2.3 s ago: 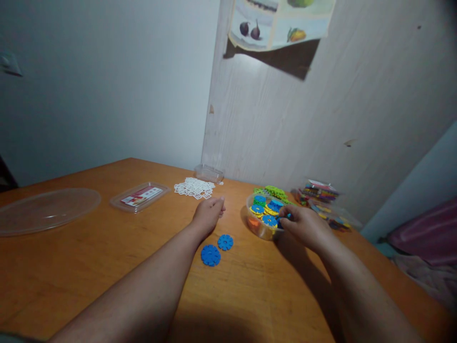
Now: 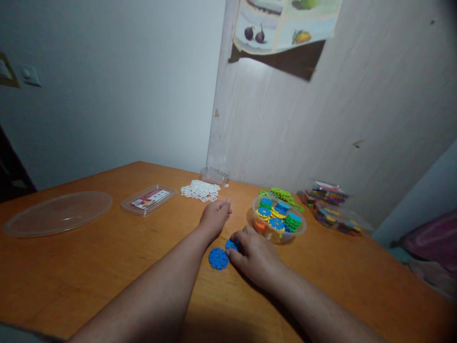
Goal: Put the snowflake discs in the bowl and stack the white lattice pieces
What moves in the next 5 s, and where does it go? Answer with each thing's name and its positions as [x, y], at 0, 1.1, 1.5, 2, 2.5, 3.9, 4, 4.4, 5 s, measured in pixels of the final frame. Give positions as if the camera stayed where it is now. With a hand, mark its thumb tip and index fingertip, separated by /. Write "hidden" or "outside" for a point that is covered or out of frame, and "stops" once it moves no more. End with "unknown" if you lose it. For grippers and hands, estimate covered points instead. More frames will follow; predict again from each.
blue snowflake disc: [231, 247] [292, 219] [288, 226] [288, 225] hidden hidden hidden hidden hidden
blue snowflake disc: hidden [233, 245] [233, 245] [233, 245] [234, 245] [290, 223] [290, 224] [290, 225] hidden
right hand: [230, 251]/[234, 248] [298, 210]/[305, 221] [295, 218]/[298, 228] [294, 214]/[294, 223] [235, 248]/[239, 250] [298, 216]/[298, 221] [297, 219]/[296, 223] [294, 213]/[291, 215] [215, 264]/[221, 256]

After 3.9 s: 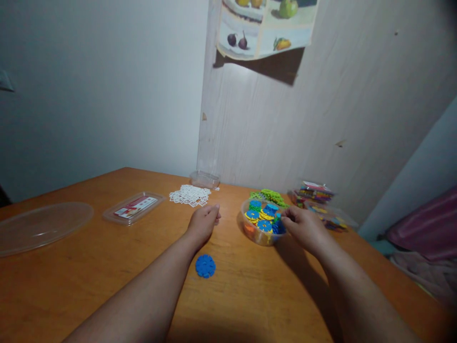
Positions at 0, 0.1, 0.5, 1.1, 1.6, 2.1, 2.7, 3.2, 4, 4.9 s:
blue snowflake disc: [205, 266] [205, 266] [205, 266] [207, 262] [234, 237] [279, 225] hidden hidden hidden hidden
blue snowflake disc: hidden hidden hidden hidden [209, 265] [209, 265] [209, 265] [212, 261] [279, 225] [278, 228]
right hand: [286, 218]/[286, 222] [285, 220]/[284, 224] [281, 215]/[279, 217] [203, 272]/[210, 263] [240, 230]/[240, 240] [286, 215]/[291, 223] [250, 231]/[255, 243] [212, 267]/[216, 260] [286, 216]/[292, 225] [284, 207]/[287, 219]

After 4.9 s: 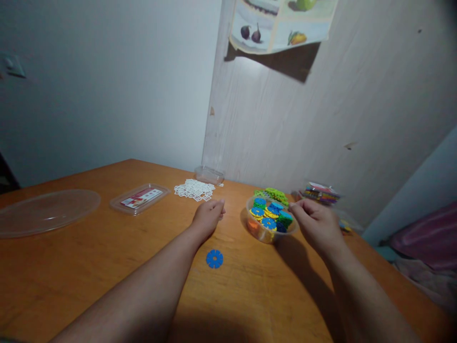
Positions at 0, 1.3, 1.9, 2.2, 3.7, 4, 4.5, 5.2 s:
blue snowflake disc: [214, 258] [222, 264] [229, 270] [231, 277] [281, 224] [280, 225] hidden hidden
right hand: [291, 206]/[293, 218] [218, 271]/[225, 258] [226, 280]/[230, 265] [235, 290]/[235, 271] [283, 220]/[289, 226] [284, 219]/[294, 226] [290, 213]/[297, 222] [292, 217]/[284, 215]

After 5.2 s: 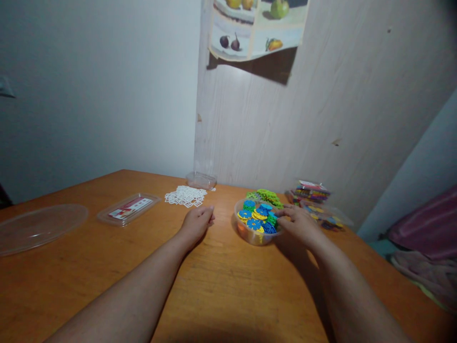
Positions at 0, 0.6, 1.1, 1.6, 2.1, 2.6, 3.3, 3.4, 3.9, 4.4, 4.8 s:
round clear plastic lid: [34, 228] [34, 228] [34, 228] [34, 228] [34, 228] [34, 228] [34, 228] [34, 228] [16, 235] outside outside
left hand: [215, 208]/[213, 220] [215, 207]/[213, 220] [215, 207]/[213, 220] [215, 207]/[213, 220] [215, 207]/[213, 220] [215, 208]/[214, 220] [192, 202]/[195, 209] [184, 201]/[187, 208] [68, 236]/[63, 236] outside/[42, 311] outside
right hand: [281, 218]/[274, 216] [280, 219]/[278, 219] [279, 218]/[277, 221] [277, 218]/[278, 222] [275, 217]/[277, 224] [281, 203]/[283, 213] [217, 260]/[230, 268] [217, 260]/[230, 269] [217, 255]/[227, 264] [218, 257]/[226, 264] [199, 283]/[207, 293]

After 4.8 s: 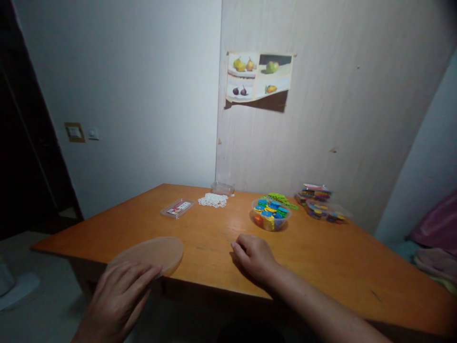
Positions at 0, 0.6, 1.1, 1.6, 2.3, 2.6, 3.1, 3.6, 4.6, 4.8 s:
round clear plastic lid: [145, 261] [241, 239] [279, 203] [273, 207] stops
left hand: [146, 288]/[162, 273] [232, 273]/[250, 264] [237, 203]/[236, 196] [252, 198]/[256, 202] [257, 204]/[259, 202] [256, 204]/[255, 200] [258, 204]/[255, 199] [256, 205]/[260, 203] [257, 203]/[255, 198] [255, 203]/[256, 200]
right hand: [235, 244]/[239, 254] [269, 226]/[262, 227] [299, 199]/[294, 198] [291, 204]/[287, 203] [286, 207]/[283, 205] [286, 207]/[283, 206] [288, 206]/[286, 203] [260, 201]/[260, 197] [269, 196]/[272, 191] [289, 198]/[291, 199]

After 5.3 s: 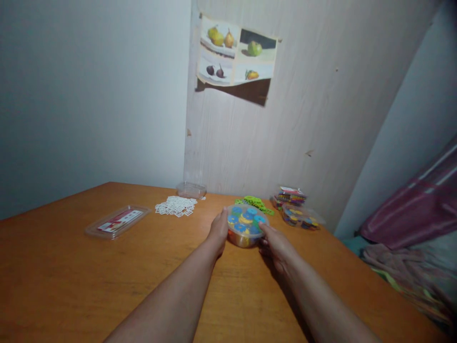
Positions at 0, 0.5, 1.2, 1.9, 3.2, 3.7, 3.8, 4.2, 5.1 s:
round clear plastic bowl of discs: [246, 228] [256, 228] [316, 239] [337, 244] [346, 247] [348, 250] [349, 249] [340, 243] [317, 229]
round clear plastic lid: [247, 221] [257, 220] [317, 231] [339, 235] [348, 239] [350, 243] [351, 244] [341, 237] [318, 222]
clear rectangular box of colorful pieces: [301, 217] [301, 217] [301, 217] [301, 217] [301, 217] [300, 216] [299, 216] [298, 216] [276, 230]
left hand: [227, 208]/[236, 211] [239, 207]/[247, 211] [256, 224]/[256, 226] [256, 225]/[255, 229] [267, 222]/[264, 226] unknown

